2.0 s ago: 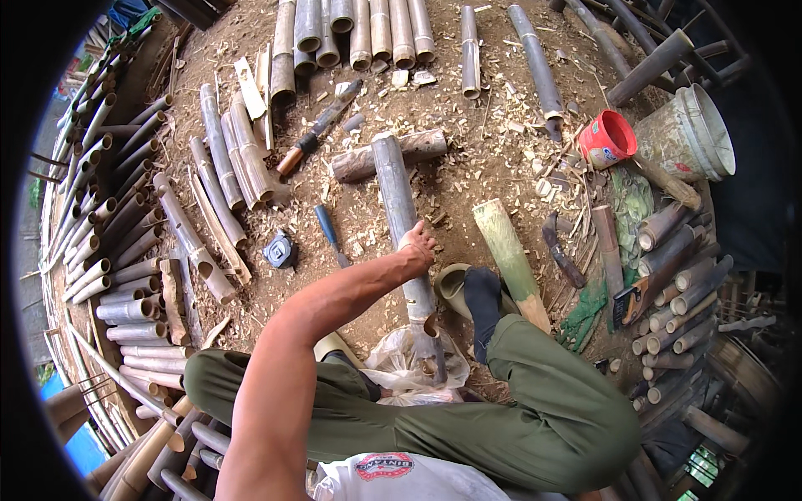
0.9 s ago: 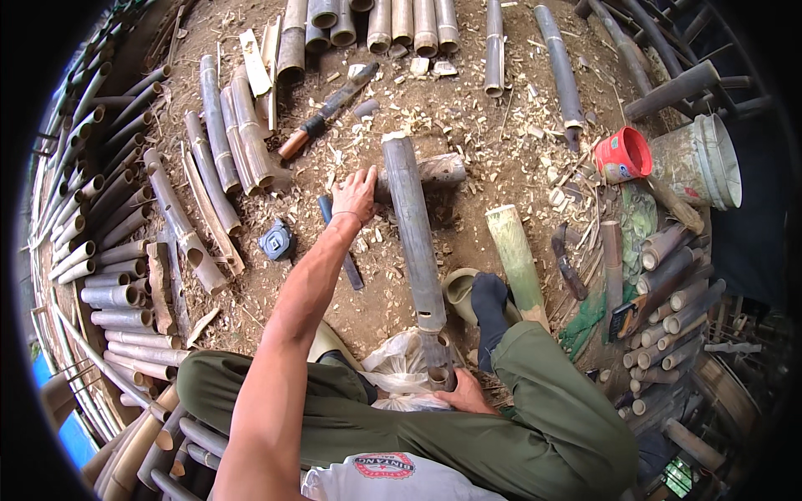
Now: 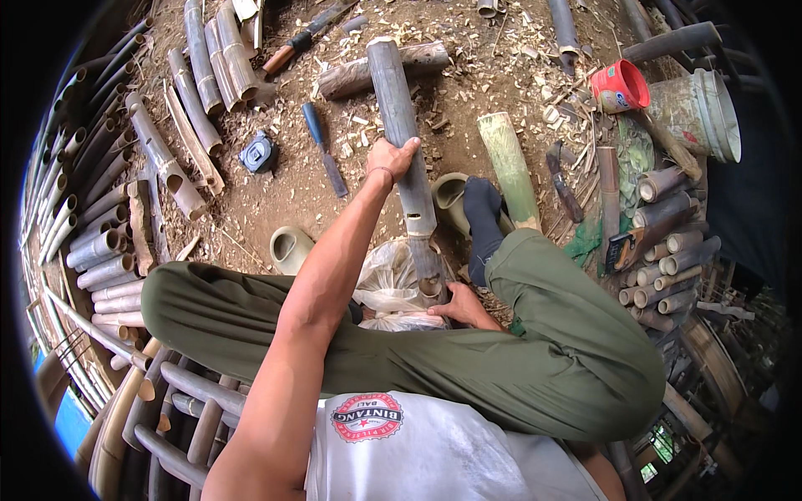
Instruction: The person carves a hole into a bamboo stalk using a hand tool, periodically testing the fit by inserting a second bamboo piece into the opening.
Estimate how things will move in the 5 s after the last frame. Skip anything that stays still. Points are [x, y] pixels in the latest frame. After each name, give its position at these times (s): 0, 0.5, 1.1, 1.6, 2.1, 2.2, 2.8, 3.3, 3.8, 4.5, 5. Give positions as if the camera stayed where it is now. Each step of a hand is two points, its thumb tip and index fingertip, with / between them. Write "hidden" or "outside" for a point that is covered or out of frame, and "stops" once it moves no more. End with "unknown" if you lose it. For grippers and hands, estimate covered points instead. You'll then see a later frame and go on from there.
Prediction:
grey bamboo stalk with carved holes: [409, 163] [407, 174] [406, 165] [424, 149] [396, 129] [396, 129] [404, 128] [401, 124] [408, 124] [397, 103] [397, 103]
machete with wooden handle: [313, 30] [313, 30] [313, 30] [313, 30] [323, 25] [329, 17] [625, 71] [548, 80] [524, 69] [524, 69] [529, 79]
slim brown bamboo tube: [487, 5] [487, 5] [487, 5] [487, 5] [487, 5] [487, 5] [487, 5] [487, 5] outside outside [249, 34]
left hand: [419, 142]/[396, 152] [420, 158]/[389, 157] [386, 135]/[378, 150] [286, 83]/[276, 77] [292, 67]/[284, 66] [303, 64]/[300, 70] [408, 106]/[395, 108] [408, 105]/[395, 104] [418, 106]/[402, 108] [371, 9]/[355, 19] [294, 28]/[276, 31]
right hand: [431, 311]/[440, 287] [431, 307]/[440, 297] [429, 302]/[446, 292] [456, 281]/[467, 270] [420, 92]/[426, 86] [374, 62]/[382, 64] [649, 63]/[631, 47] [531, 69]/[538, 76] [488, 20]/[511, 10] [398, 108]/[418, 81] [510, 94]/[536, 86]

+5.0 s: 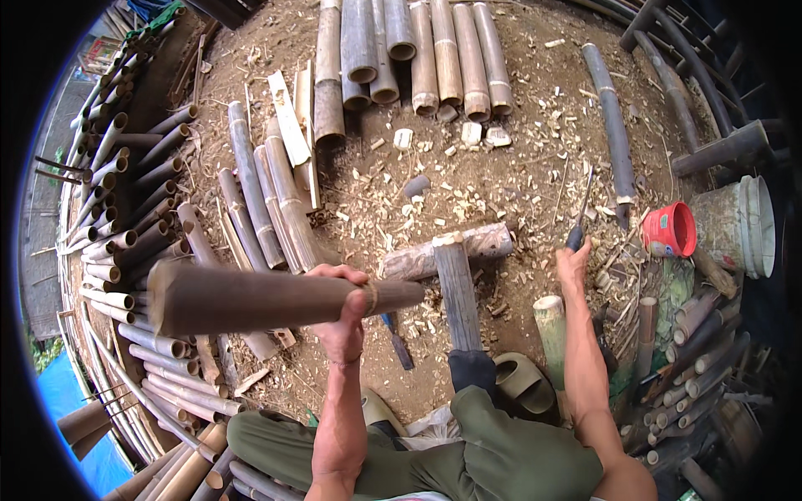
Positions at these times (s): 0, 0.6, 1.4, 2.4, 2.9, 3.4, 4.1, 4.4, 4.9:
grey bamboo stalk with carved holes: [464, 326] [464, 326] [464, 326] [464, 326] [464, 326] [435, 313] [450, 318] [461, 331] [461, 331]
machete with wooden handle: [579, 225] [629, 221] [558, 259] [533, 252] [409, 241] [363, 225] [400, 184] [381, 207] [386, 257]
slim brown bamboo tube: [313, 301] [378, 292] [395, 294] [252, 199] [261, 214] stops
green bamboo mallet: [551, 344] [551, 344] [551, 344] [551, 344] [551, 344] [551, 344] [551, 344] [551, 344] [588, 326]
left hand: [361, 297]/[336, 267] [402, 357]/[360, 305] [426, 349]/[380, 315] [286, 230]/[260, 221] [429, 269]/[432, 269] [386, 257]/[374, 252] [424, 214]/[413, 218] [393, 238]/[386, 234] [380, 263]/[355, 261]
right hand: [561, 252]/[586, 237] [594, 264]/[592, 240] [578, 257]/[584, 249] [546, 297]/[549, 262] [447, 320]/[482, 255] [477, 455]/[493, 439] [459, 441]/[481, 426] [540, 392]/[579, 376] [585, 371]/[591, 339]

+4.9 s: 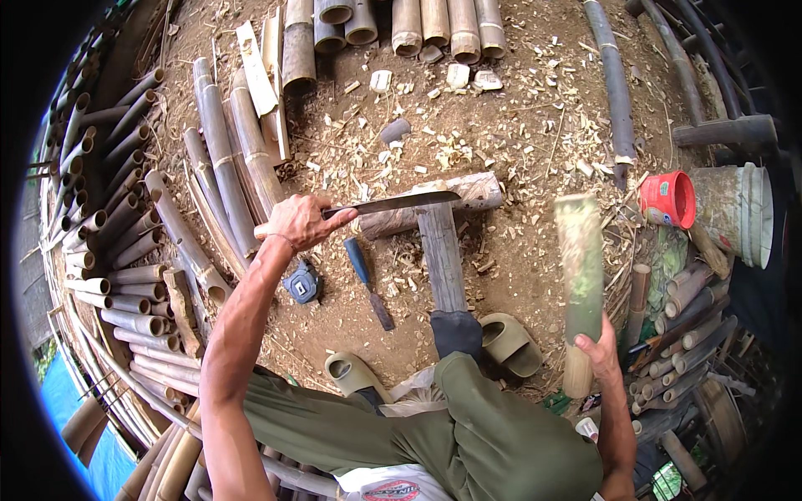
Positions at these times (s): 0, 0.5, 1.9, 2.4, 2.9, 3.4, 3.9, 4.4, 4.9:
machete with wooden handle: [363, 208] [361, 211] [362, 215] [360, 213] [364, 214] [364, 213] [362, 187] [373, 268] [372, 267]
green bamboo mallet: [583, 288] [655, 163] [508, 167] [530, 128] [590, 105] [467, 208] [587, 159] [558, 175] [540, 181]
left hand: [356, 215]/[329, 214] [355, 219]/[325, 219] [353, 222]/[325, 223] [349, 223]/[327, 221] [353, 221]/[332, 216] [360, 222]/[335, 219] [354, 207]/[322, 216] [342, 282]/[334, 277] [341, 279]/[332, 275]
right hand: [580, 337]/[585, 302] [647, 276]/[610, 193] [515, 249]/[538, 158] [512, 186]/[545, 87] [529, 169]/[576, 96] [509, 260]/[503, 192] [567, 234]/[588, 165] [550, 254]/[575, 174] [539, 263]/[564, 179]

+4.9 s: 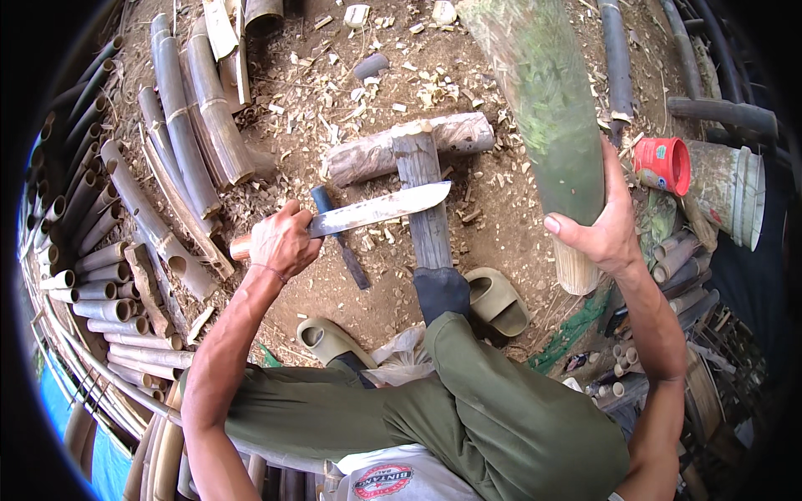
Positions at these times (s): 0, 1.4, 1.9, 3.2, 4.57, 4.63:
machete with wooden handle: [347, 218] [345, 203] [344, 200] [334, 154] [342, 162] [338, 163]
green bamboo mallet: [554, 125] [491, 205] [468, 253] [588, 164] [498, 95] [451, 156]
left hand: [313, 233]/[302, 229] [307, 220]/[301, 215] [311, 221]/[301, 216] [315, 161]/[276, 170] [324, 172]/[304, 170] [322, 173]/[300, 173]
right hand: [553, 218]/[581, 127] [529, 210]/[489, 175] [523, 259]/[489, 212] [596, 268]/[605, 194] [496, 189]/[520, 95] [495, 204]/[498, 115]

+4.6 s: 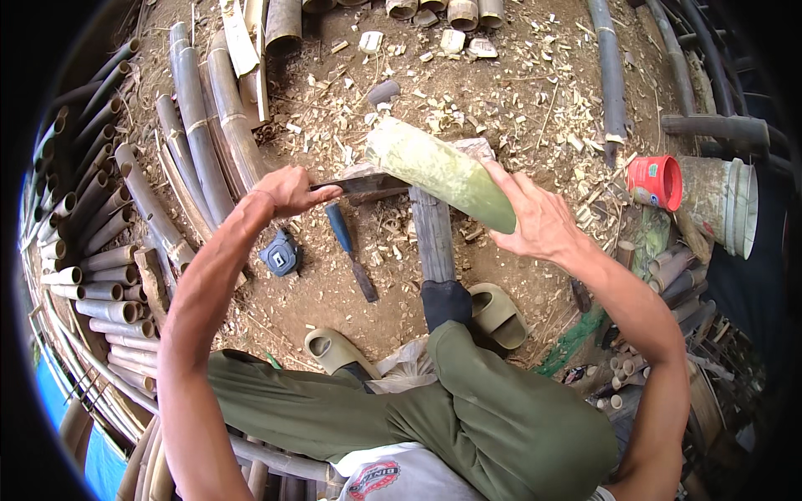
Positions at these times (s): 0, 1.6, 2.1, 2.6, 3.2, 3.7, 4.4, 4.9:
grey bamboo stalk with carved holes: [436, 261] [436, 261] [443, 260] [434, 224] [424, 238] [431, 232] stops
machete with wooden handle: [351, 183] [298, 113] [357, 125] stops
green bamboo mallet: [457, 179] [511, 245] [537, 264] stops
small curved carving knife: [579, 294] [579, 294] [579, 294] [579, 294] [571, 268] [586, 239] [455, 232] [455, 204]
left hand: [338, 192]/[316, 190] [307, 124]/[283, 128] [436, 207]/[395, 203] [438, 193]/[409, 201] [430, 221]/[400, 213] [482, 282]/[457, 239] [457, 228]/[474, 240] [459, 206]/[473, 220]
right hand: [497, 222]/[501, 143] [518, 292]/[546, 247] [450, 402]/[478, 400] [417, 409]/[460, 402] [562, 290]/[574, 278] [579, 272]/[579, 239] [476, 262]/[470, 239] [482, 234]/[473, 210]

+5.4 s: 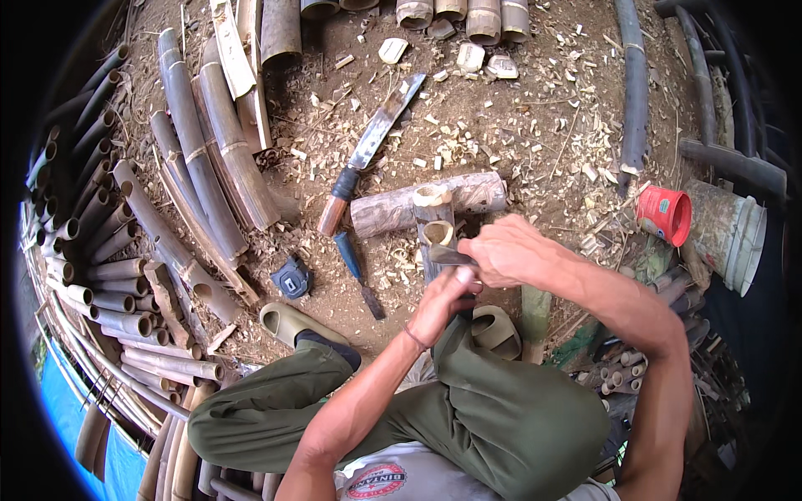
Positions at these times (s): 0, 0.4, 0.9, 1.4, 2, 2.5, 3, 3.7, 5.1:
small curved carving knife: [461, 261] [411, 301] [422, 256] [437, 272] [452, 287] [453, 288] [414, 289] [403, 264] [412, 287]
left hand: [462, 267]/[479, 265] [415, 332]/[400, 318] [399, 268]/[390, 257] [425, 248]/[412, 250] [438, 325]/[431, 307] [444, 333]/[431, 313] [380, 311]/[382, 290] [388, 285]/[371, 275] [391, 305]/[384, 294]
right hand: [465, 259]/[478, 251] [409, 280]/[409, 295] [441, 240]/[423, 248] [453, 234]/[438, 231] [449, 270]/[437, 279] [448, 274]/[441, 281] [423, 273]/[410, 276] [410, 255]/[397, 257] [421, 275]/[410, 281]

